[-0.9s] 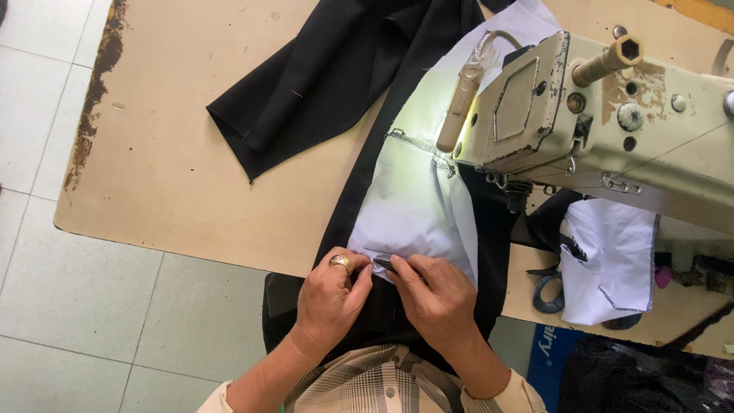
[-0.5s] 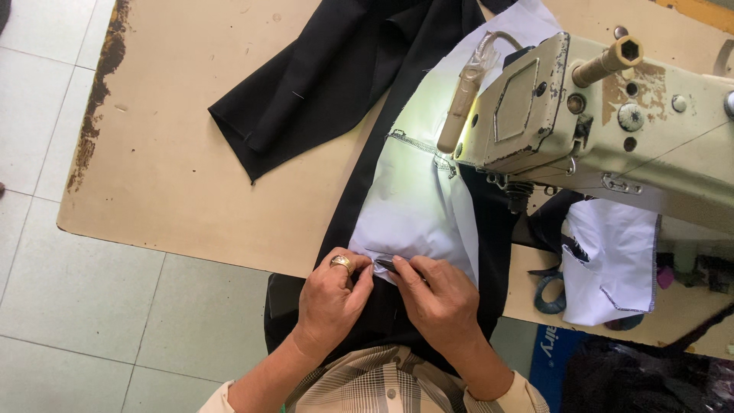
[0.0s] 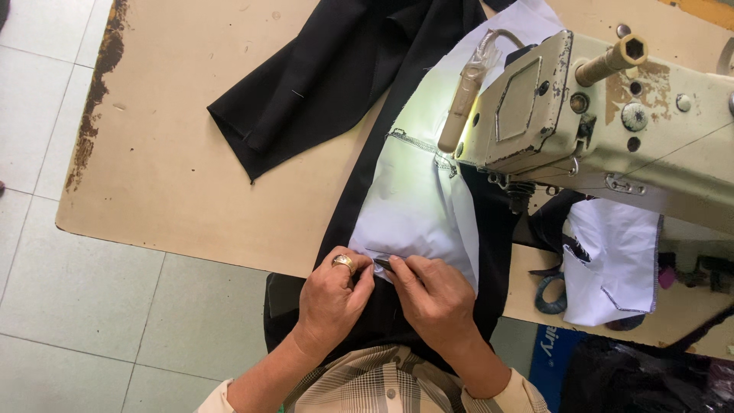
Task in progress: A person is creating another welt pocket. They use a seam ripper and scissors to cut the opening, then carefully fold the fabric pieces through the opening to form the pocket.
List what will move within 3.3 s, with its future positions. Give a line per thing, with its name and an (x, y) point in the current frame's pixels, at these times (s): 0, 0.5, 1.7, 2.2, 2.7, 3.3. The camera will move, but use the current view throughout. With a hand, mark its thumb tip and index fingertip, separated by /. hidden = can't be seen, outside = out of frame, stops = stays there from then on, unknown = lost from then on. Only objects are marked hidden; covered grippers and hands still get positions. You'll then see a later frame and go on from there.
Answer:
small dark metal thread snips: (387, 265) (385, 264) (411, 244) (416, 248) (421, 254) (396, 263)
left hand: (370, 270)/(369, 274) (368, 270)/(369, 272) (376, 263)/(375, 269) (377, 251)/(375, 252) (376, 263)/(376, 262) (376, 263)/(377, 264)
right hand: (390, 273)/(393, 263) (387, 273)/(393, 264) (407, 251)/(402, 241) (407, 248)/(405, 244) (415, 270)/(421, 246) (402, 270)/(404, 259)

